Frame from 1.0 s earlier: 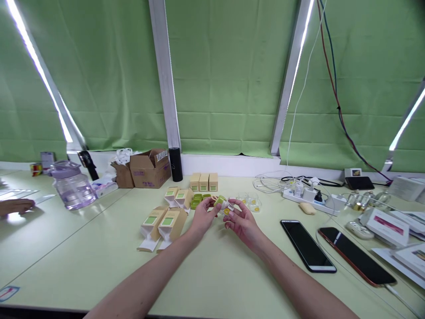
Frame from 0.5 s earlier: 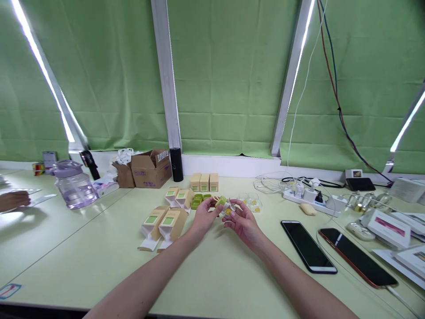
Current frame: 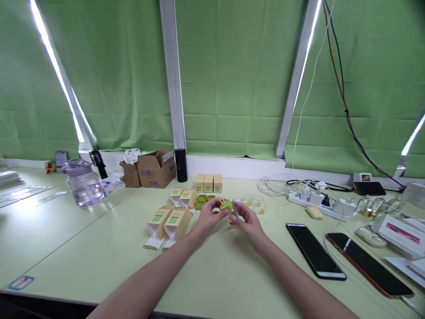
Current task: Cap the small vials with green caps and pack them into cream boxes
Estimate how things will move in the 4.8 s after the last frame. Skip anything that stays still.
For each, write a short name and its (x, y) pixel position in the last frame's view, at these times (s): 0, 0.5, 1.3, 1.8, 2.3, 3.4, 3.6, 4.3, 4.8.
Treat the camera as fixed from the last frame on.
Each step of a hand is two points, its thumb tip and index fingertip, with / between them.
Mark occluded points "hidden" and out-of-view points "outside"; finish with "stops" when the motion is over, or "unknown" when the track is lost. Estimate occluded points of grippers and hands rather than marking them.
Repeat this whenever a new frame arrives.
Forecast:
small clear vial with yellow base: (229, 213) (230, 215) (233, 212) (238, 209) (237, 209) (228, 219) (229, 224) (229, 230) (229, 230)
green cap: (226, 205) (228, 207) (234, 206) (238, 203) (236, 204) (229, 214) (230, 218) (230, 222) (230, 222)
left hand: (231, 211)/(227, 203) (232, 213)/(228, 203) (232, 211)/(230, 203) (227, 204)/(228, 202) (226, 204)/(227, 201) (231, 224)/(233, 209) (232, 228)/(234, 214) (196, 205)/(191, 196) (186, 222)/(184, 205)
right hand: (230, 216)/(232, 204) (229, 219)/(232, 207) (234, 210)/(236, 202) (245, 205)/(241, 202) (244, 204)/(241, 199) (244, 208)/(248, 198) stops

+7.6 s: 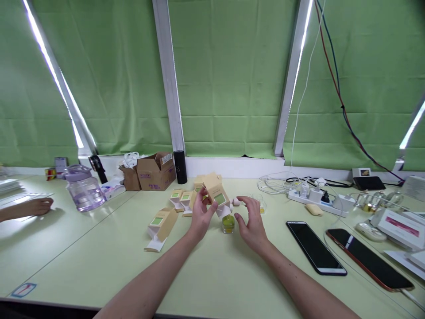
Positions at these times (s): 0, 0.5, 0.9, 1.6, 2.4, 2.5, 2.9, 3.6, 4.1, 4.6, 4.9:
cream box with green label: (216, 193) (224, 199) (226, 201) (230, 200) (229, 202) (229, 202) (230, 202) (235, 200) (231, 200) stops
left hand: (217, 201)/(210, 187) (220, 202)/(212, 187) (223, 203)/(218, 191) (230, 215)/(228, 198) (227, 211)/(226, 201) (227, 211)/(226, 201) (229, 212)/(227, 201) (235, 230)/(228, 193) (229, 214)/(227, 195) unknown

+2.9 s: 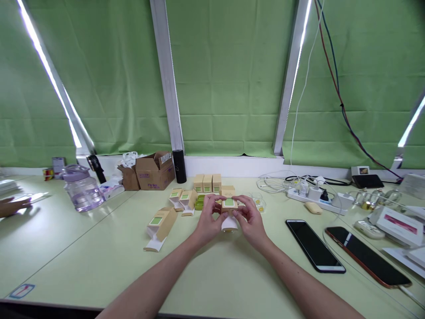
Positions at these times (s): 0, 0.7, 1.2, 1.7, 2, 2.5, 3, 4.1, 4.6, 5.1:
cream box with green label: (229, 201) (233, 200) (229, 200) (227, 201) (226, 201) (227, 201) (227, 199) (225, 196) (224, 191) (213, 196)
left hand: (228, 211)/(226, 201) (234, 229)/(228, 192) (228, 214)/(226, 194) unknown
right hand: (235, 210)/(233, 199) (238, 206)/(237, 195) (236, 208)/(234, 196) (236, 211)/(232, 198) (235, 212)/(231, 198) (233, 213)/(230, 199) (233, 212)/(231, 198) (231, 212)/(229, 197) (230, 218)/(227, 198) (231, 226)/(221, 206)

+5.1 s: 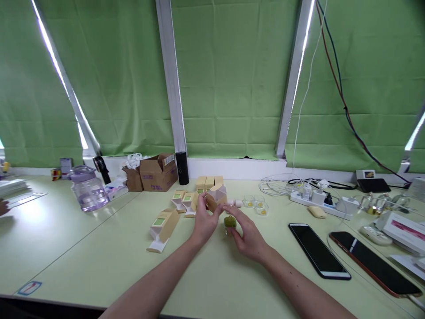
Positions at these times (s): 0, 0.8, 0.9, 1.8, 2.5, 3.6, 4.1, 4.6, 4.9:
small clear vial with yellow base: (230, 229) (241, 221) (240, 221) (241, 221) (245, 202) (232, 219) hidden hidden hidden
green cap: (230, 222) (241, 215) (241, 215) (241, 215) (247, 197) (232, 213) (231, 217) stops
cream box with green label: (216, 198) (227, 219) (226, 219) (226, 219) (229, 220) (231, 225) stops
left hand: (222, 204)/(211, 195) (222, 224)/(223, 208) (223, 222)/(221, 205) (218, 210)/(221, 200) (218, 216)/(224, 204) (220, 219)/(227, 206) stops
right hand: (233, 229)/(224, 208) (244, 222)/(243, 213) (244, 223)/(243, 214) (245, 222)/(243, 215) (247, 204)/(250, 197) (238, 220)/(234, 210) (237, 216)/(234, 217) stops

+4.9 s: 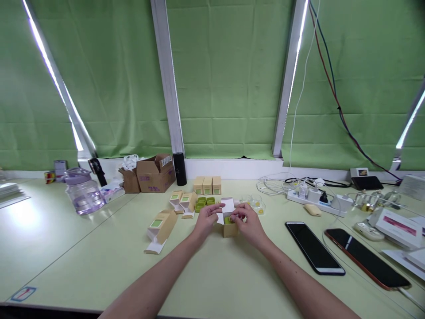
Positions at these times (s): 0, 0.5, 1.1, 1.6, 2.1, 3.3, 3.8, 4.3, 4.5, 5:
left hand: (217, 220)/(226, 207) (218, 219)/(225, 207) (222, 218)/(225, 206) (228, 216)/(225, 207) (228, 217)/(224, 208) (227, 216)/(223, 209) (228, 217)/(225, 210) (227, 217)/(226, 215) (228, 217)/(226, 215) (225, 212)/(225, 212)
right hand: (232, 215)/(230, 218) (239, 209)/(235, 212) (243, 211)/(240, 206) (241, 210)/(240, 204) (239, 213)/(239, 205) (233, 216)/(235, 208) (233, 216)/(235, 208) (239, 215)/(235, 208) (236, 216)/(234, 212) (235, 220)/(235, 219)

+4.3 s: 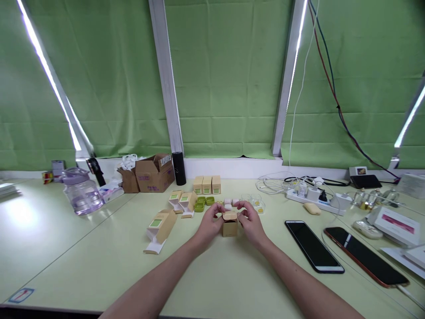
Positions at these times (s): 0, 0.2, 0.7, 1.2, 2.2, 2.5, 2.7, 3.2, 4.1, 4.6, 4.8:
left hand: (227, 217)/(225, 214) (228, 217)/(225, 215) (225, 211)/(225, 212) (228, 212)/(225, 212) (226, 218)/(226, 212) (226, 218)/(226, 212) (226, 216)/(225, 211) (224, 211)/(224, 205) (215, 205)/(216, 206) (234, 227)/(234, 210) (226, 224)/(233, 208)
right hand: (238, 215)/(235, 208) (236, 215)/(234, 212) (235, 219)/(234, 219) (235, 219)/(235, 221) (237, 224)/(235, 227) (236, 224)/(235, 226) (237, 224)/(234, 221) (230, 227)/(228, 216) (241, 220)/(235, 214) (240, 226)/(235, 225) (240, 226)/(236, 225)

